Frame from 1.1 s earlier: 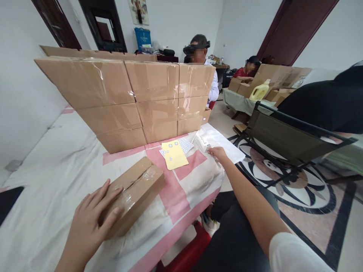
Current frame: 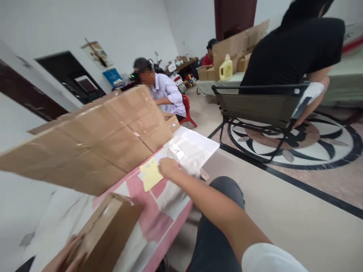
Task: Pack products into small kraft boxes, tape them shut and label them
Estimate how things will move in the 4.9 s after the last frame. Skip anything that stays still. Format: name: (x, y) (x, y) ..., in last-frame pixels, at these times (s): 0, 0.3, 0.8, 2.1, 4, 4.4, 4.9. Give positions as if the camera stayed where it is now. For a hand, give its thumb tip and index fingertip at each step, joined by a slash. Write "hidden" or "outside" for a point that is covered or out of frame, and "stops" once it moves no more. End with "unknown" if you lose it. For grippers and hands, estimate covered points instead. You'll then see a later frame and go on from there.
small kraft box: (112, 225) (123, 206) (102, 230) (89, 235) stops
yellow label sheet: (151, 174) (151, 174) (151, 174) (151, 174) hidden (145, 176) (159, 185)
strip of clear tape: hidden (118, 204) (106, 208) (103, 212) (108, 206) stops
right hand: (154, 172)/(155, 172) (127, 210)/(132, 214) (123, 220)/(129, 215) (107, 215)/(100, 208) unknown

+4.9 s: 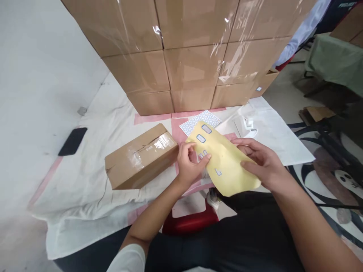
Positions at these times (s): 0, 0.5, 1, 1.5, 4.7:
small kraft box: (142, 157) (142, 157) (142, 157) (151, 161) (268, 82)
yellow label sheet: (224, 159) (227, 143) (181, 128) stops
small white label sticker: (201, 156) (198, 149) (193, 156) (174, 148) hidden
left hand: (210, 154)/(200, 147) (195, 151)/(196, 154) (191, 160)/(191, 160) (141, 157)/(139, 143) (137, 137)/(140, 143)
right hand: (237, 160)/(231, 144) (243, 143)/(239, 131) (195, 157)/(199, 162) (178, 149)/(175, 151) (251, 103)/(243, 94)

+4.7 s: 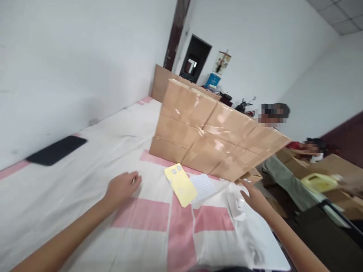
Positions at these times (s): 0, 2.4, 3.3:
small kraft box: hidden (134, 111) (181, 205)
purple product packet: hidden (112, 125) (136, 236)
left hand: (140, 178)/(137, 185) (116, 122)/(108, 121) outside/(118, 188)
right hand: (242, 189)/(237, 178) (110, 113)/(122, 111) (148, 271)/outside

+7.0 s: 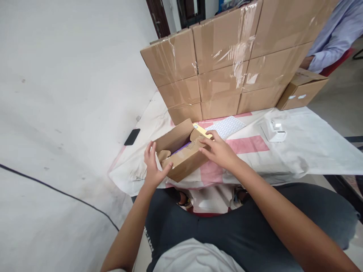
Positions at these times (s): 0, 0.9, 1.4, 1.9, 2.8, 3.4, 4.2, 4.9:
left hand: (171, 162)/(156, 143) (182, 161)/(180, 147) stops
right hand: (201, 147)/(199, 141) (286, 125)/(284, 131) unknown

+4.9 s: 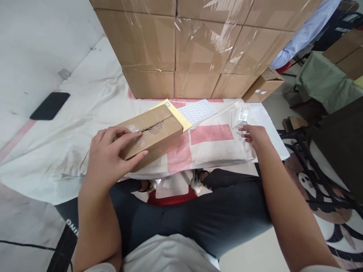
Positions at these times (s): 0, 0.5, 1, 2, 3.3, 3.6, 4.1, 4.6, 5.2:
small kraft box: (149, 136) (149, 137) (151, 138) (152, 128) (166, 130) (161, 132) (147, 143) (148, 138) (161, 144)
yellow label sheet: (178, 114) (178, 114) (178, 114) (178, 114) (178, 114) (178, 114) (191, 145) (225, 126) hidden
strip of clear tape: hidden (241, 131) (223, 124) (165, 102) (179, 112) (173, 115) (161, 121) (155, 112) hidden
left hand: (144, 150)/(140, 135) (145, 150)/(140, 135) (145, 149)/(141, 135) (156, 139)/(150, 131) (162, 145)/(160, 131) (155, 148)/(152, 132) (124, 158)/(129, 141) (122, 152)/(125, 136) (238, 153)/(219, 134)

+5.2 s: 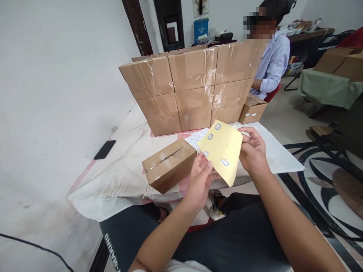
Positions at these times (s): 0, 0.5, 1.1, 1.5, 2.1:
yellow label sheet: (221, 150) (217, 153) (220, 158) stops
small white label sticker: (206, 153) (203, 157) (205, 163) stops
left hand: (212, 161)/(206, 152) (211, 167)/(196, 150) (208, 167)/(208, 162) (204, 163)/(204, 167) (202, 161)/(203, 167)
right hand: (236, 144)/(238, 132) (215, 148)/(217, 140) (215, 158)/(212, 150) (217, 158)/(214, 150) (218, 159)/(214, 152)

